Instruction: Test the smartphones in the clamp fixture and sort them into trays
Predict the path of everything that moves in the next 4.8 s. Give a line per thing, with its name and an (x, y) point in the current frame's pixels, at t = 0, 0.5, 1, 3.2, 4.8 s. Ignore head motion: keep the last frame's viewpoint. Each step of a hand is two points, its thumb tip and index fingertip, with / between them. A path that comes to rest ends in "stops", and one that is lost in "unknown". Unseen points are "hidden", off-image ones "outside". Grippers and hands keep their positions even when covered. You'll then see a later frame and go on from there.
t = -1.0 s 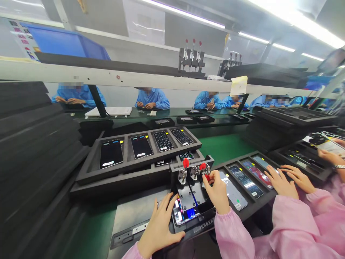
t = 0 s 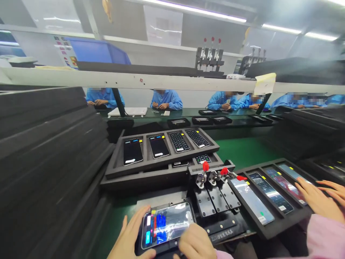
smartphone with yellow sticker: (167, 224) (148, 231) (147, 232) hidden hidden
black foam four-slot tray: (163, 150) (163, 150) (163, 150) (162, 138) (165, 156)
black sliding fixture plate: (167, 233) (145, 241) stops
left hand: (149, 247)/(149, 209) (107, 231)/(121, 211) (110, 231)/(123, 212) (159, 140)/(157, 138) outside
right hand: (179, 250)/(181, 235) (174, 216)/(168, 204) (174, 219)/(161, 203) (144, 151)/(154, 147) (113, 150)/(131, 138)

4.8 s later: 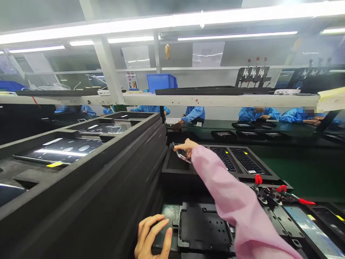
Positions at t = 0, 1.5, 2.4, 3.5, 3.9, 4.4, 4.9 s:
smartphone with yellow sticker: (183, 155) (224, 229) stops
red-handled toggle clamp: (259, 186) (258, 186) (252, 196) stops
black sliding fixture plate: (205, 229) (230, 238) (226, 239) stops
left hand: (168, 229)/(170, 223) (219, 208)/(222, 208) (214, 211)/(214, 197) (231, 169)/(236, 161) (213, 192)/(217, 181) (215, 249)/(214, 212) (211, 249)/(214, 213)
right hand: (176, 150)/(185, 143) (263, 198)/(261, 190) (271, 235)/(269, 210) (273, 159)/(262, 160) (324, 193)/(307, 188) (252, 196)/(258, 202) (251, 199)/(259, 202)

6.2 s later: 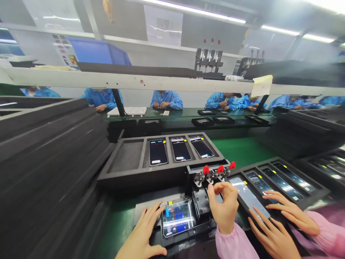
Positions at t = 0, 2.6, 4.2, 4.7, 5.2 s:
smartphone with yellow sticker: (180, 218) (201, 213) stops
red-handled toggle clamp: (230, 168) (230, 168) hidden (225, 172) (225, 172)
black sliding fixture plate: (183, 226) (205, 221) stops
left hand: (167, 250)/(166, 206) (167, 172)/(163, 154) (190, 232)/(191, 199) (189, 221)/(188, 199) unknown
right hand: (211, 187)/(219, 182) (257, 232)/(247, 221) unknown

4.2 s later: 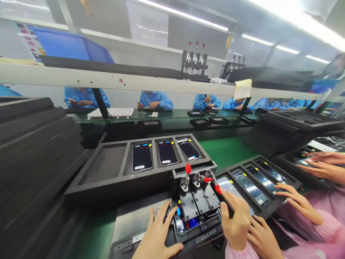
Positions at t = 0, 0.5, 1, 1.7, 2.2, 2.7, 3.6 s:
smartphone with yellow sticker: (189, 219) (189, 219) (189, 219) (189, 219) (189, 219) (189, 219) (145, 236)
black sliding fixture plate: (193, 228) (193, 228) (193, 228) (193, 228) (193, 228) (193, 228) (145, 244)
left hand: (177, 242)/(178, 206) (176, 229)/(175, 205) unknown

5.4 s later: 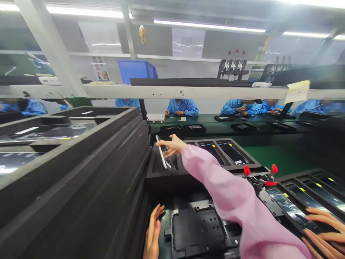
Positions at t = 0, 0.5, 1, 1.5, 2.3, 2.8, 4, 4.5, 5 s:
smartphone with yellow sticker: hidden hidden (188, 155) (186, 228) (189, 228) (198, 229) (222, 223) stops
red-handled toggle clamp: (249, 176) (249, 176) (249, 176) (249, 176) (249, 176) (249, 176) (247, 175) (254, 187) (241, 189)
black sliding fixture plate: (197, 231) (197, 231) (197, 231) (197, 231) (197, 231) (197, 231) (228, 233) (227, 232) (225, 231)
left hand: (156, 219)/(159, 206) (158, 221)/(160, 207) (159, 221)/(160, 207) (158, 214)/(163, 203) (187, 246)/(180, 207) (185, 208)/(186, 214) (204, 205)/(207, 211) (206, 202)/(207, 209) (207, 204)/(207, 194)
right hand: (158, 142)/(172, 138) (164, 142)/(174, 134) (182, 150)/(190, 142) (202, 254)/(181, 203) (203, 246)/(186, 204) (215, 242)/(208, 215) (254, 179)/(252, 166) (265, 193)/(265, 184) (274, 221)/(268, 207)

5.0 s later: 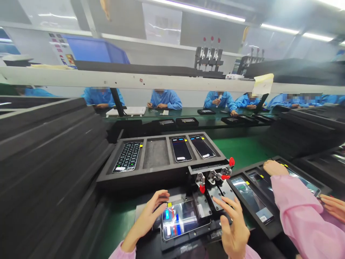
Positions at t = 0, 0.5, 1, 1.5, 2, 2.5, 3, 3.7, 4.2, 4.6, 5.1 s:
red-handled toggle clamp: (202, 185) (202, 185) (202, 185) (202, 185) (202, 185) (206, 178) (205, 173) (205, 173) (205, 189) (202, 185) (202, 185)
left hand: (166, 203)/(168, 192) (169, 186)/(172, 184) (168, 180)/(172, 175) (193, 141)/(195, 137) (176, 166)/(180, 148) (164, 247)/(168, 202) (172, 253)/(170, 202) (163, 247)/(169, 221) (164, 248)/(169, 222) (165, 258)/(171, 223) (169, 247)/(167, 212)
right hand: (223, 215)/(220, 202) (241, 209)/(237, 204) (238, 192)/(238, 186) (246, 211)/(240, 207) (219, 195)/(220, 193) (209, 188)/(215, 195) (207, 193)/(209, 197) (212, 188)/(213, 174) (211, 206)/(206, 193) (208, 216)/(206, 203) (199, 221)/(204, 222)

